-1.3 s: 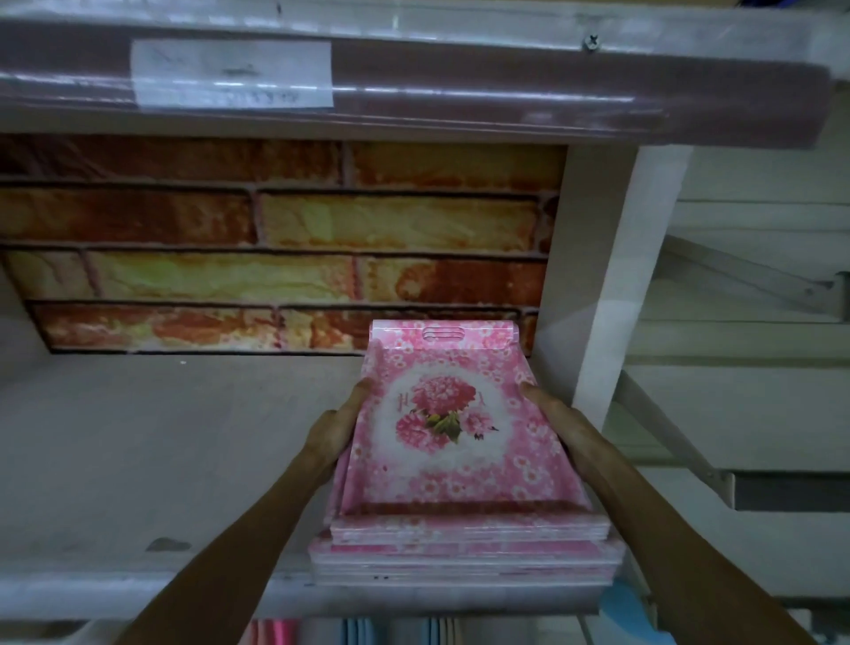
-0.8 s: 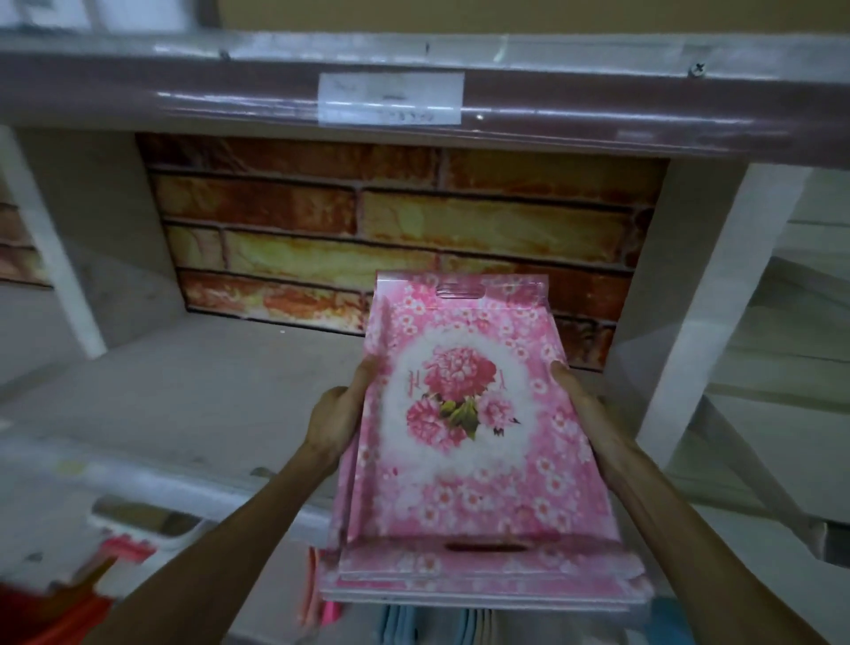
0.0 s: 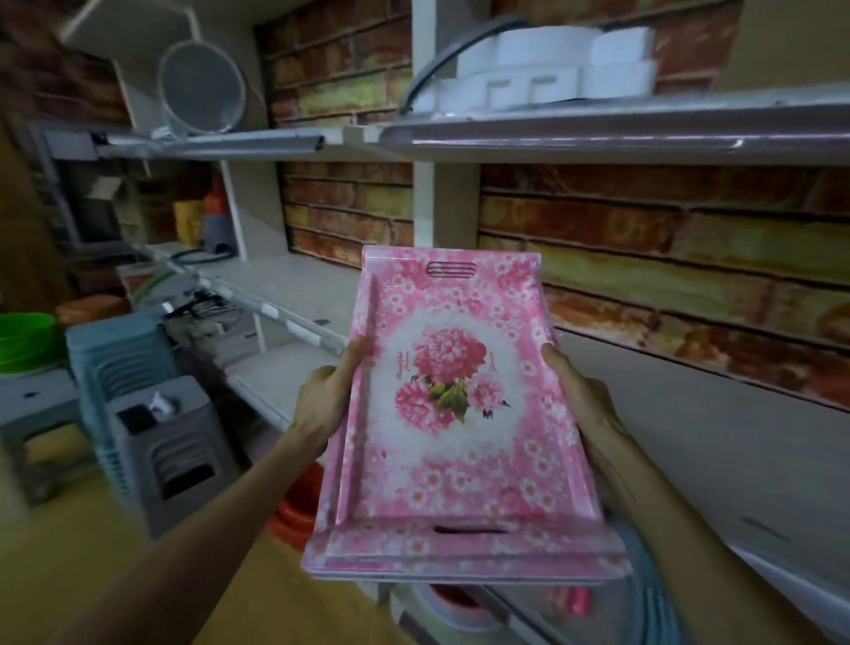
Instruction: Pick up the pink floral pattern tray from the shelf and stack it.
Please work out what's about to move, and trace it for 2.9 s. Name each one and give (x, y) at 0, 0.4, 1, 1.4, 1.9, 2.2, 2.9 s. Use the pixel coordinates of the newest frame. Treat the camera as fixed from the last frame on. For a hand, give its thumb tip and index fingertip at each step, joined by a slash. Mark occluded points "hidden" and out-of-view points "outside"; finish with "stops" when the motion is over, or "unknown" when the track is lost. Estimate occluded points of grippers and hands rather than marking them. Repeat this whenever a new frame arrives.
stack of pink floral trays: (456, 403) (317, 364) (274, 296) (294, 278) (337, 275) (352, 283) (361, 293)
left hand: (359, 337)/(368, 385) (222, 311)/(247, 354) (205, 257)/(222, 288) (243, 242)/(259, 268) (308, 240)/(318, 266) (329, 248)/(337, 277) (340, 258)/(345, 285)
right hand: (544, 351)/(534, 377) (388, 310)/(389, 336) (323, 256)/(325, 277) (334, 248)/(339, 264) (365, 252)/(380, 264) (380, 263)/(388, 286) (386, 275)/(399, 297)

